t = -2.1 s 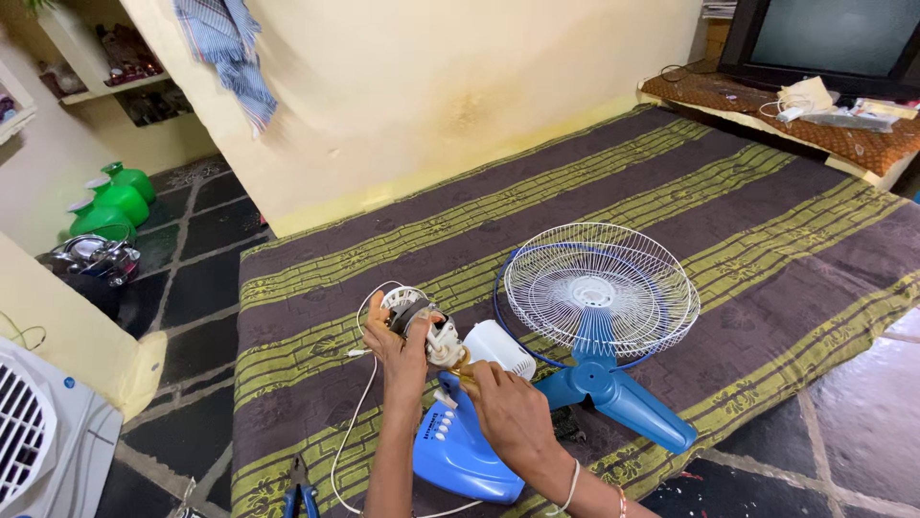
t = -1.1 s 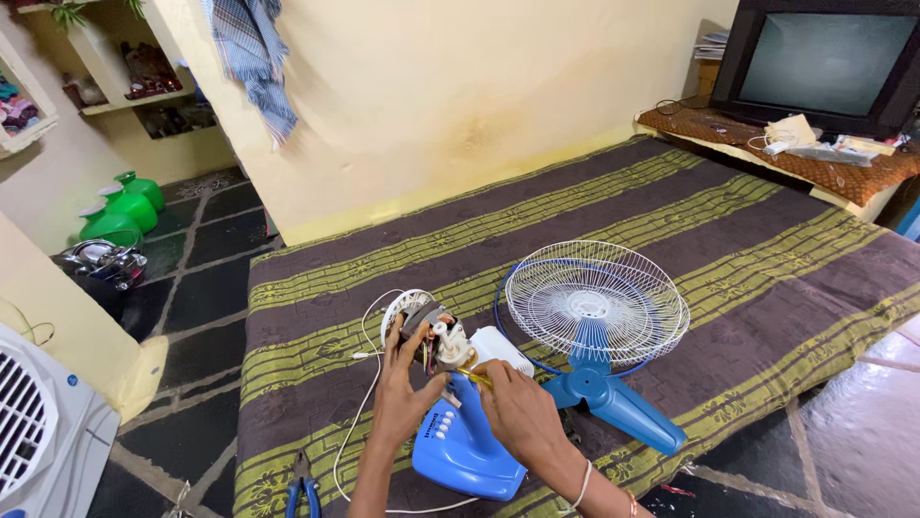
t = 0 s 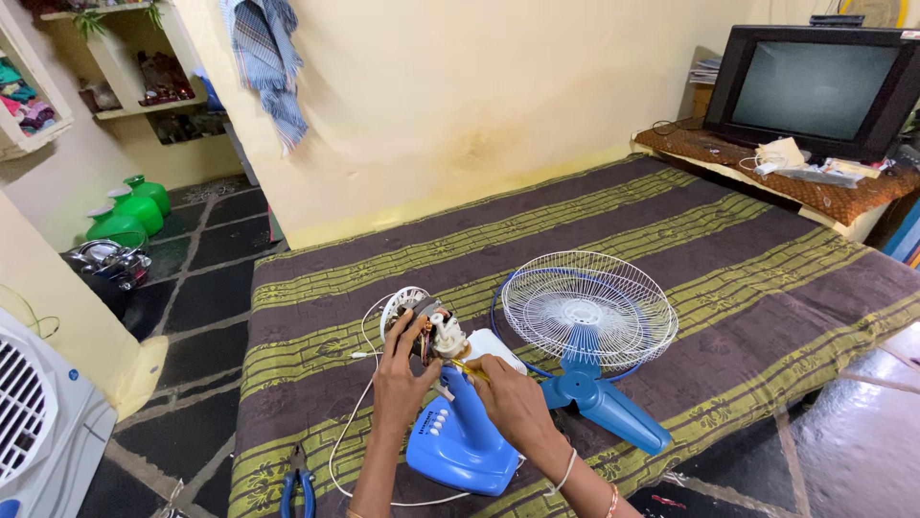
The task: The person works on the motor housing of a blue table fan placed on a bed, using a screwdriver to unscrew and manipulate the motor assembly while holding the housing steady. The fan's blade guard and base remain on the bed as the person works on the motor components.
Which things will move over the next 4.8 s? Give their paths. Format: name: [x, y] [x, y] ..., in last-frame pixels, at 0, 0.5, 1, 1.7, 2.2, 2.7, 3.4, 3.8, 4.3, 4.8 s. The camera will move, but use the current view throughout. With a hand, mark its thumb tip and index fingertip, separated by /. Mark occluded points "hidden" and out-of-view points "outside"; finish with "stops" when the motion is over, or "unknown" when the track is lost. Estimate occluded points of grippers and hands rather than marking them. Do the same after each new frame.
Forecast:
yellow-handled screwdriver: [473, 374] [475, 374] [477, 372] [486, 369] [484, 370] [483, 377] [482, 378] [493, 386] [490, 381] [489, 379]
left hand: [439, 365]/[423, 319] [437, 362]/[423, 315] [437, 362]/[421, 317] [430, 359]/[412, 316] [433, 350]/[417, 316] [435, 346]/[418, 316] [438, 351]/[416, 317] [452, 356]/[418, 315] stops
right hand: [471, 380]/[475, 369] [467, 381]/[470, 361] [467, 378]/[468, 364] [479, 373]/[477, 362] [479, 378]/[478, 363] [475, 386]/[476, 364] [471, 384]/[473, 367] [487, 397]/[487, 376] [479, 386]/[479, 366] [478, 385]/[478, 365]

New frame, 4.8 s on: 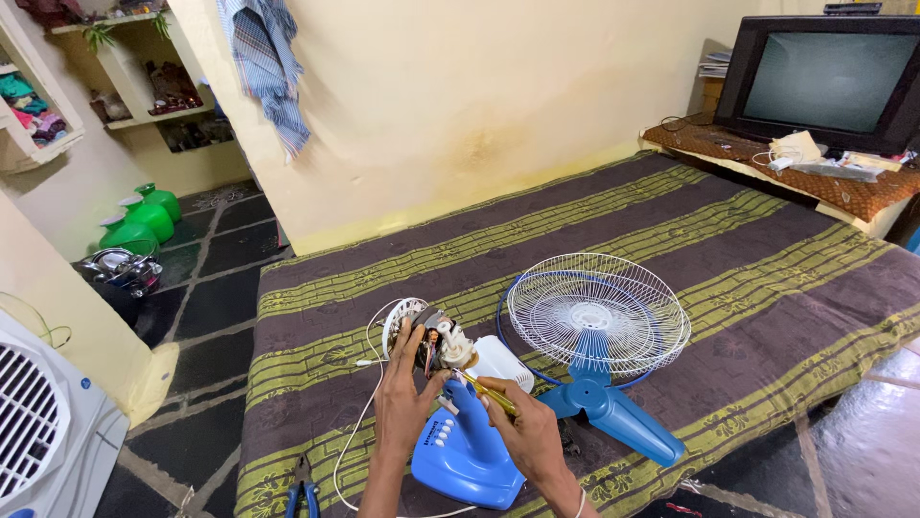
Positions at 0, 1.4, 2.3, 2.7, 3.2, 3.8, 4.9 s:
yellow-handled screwdriver: [493, 397] [526, 436] [563, 460] [593, 455] [570, 452] stops
table fan motor assembly on blue stand: [431, 332] [424, 340] [427, 344] [422, 344] [422, 344] [413, 348] [418, 341]
left hand: [448, 374]/[417, 325] [429, 384]/[418, 348] [437, 388]/[420, 354] [432, 390]/[398, 339] [435, 388]/[412, 346] [443, 386]/[396, 342] [452, 389]/[410, 338]
right hand: [482, 401]/[482, 380] [532, 442]/[532, 422] [563, 472]/[566, 452] [584, 462]/[596, 433] [491, 390]/[492, 360] [418, 388]/[429, 330] [430, 378]/[433, 316]

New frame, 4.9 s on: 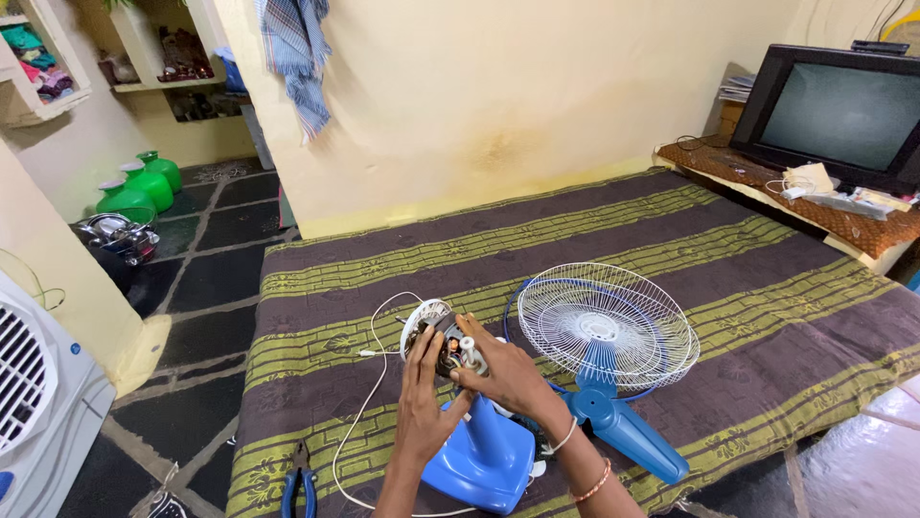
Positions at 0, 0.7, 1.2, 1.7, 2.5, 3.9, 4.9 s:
table fan motor assembly on blue stand: [444, 338] [444, 336] [452, 330] [455, 327] [458, 320] stops
left hand: [475, 389]/[437, 334] [462, 375]/[439, 331] [466, 370]/[453, 331] [466, 367]/[452, 332] [465, 355]/[457, 322] stops
right hand: [454, 376]/[460, 314] [456, 370]/[460, 308] [486, 382]/[479, 320] [486, 369]/[474, 318] [489, 356]/[476, 308] [488, 370]/[487, 328] [487, 363]/[488, 329]

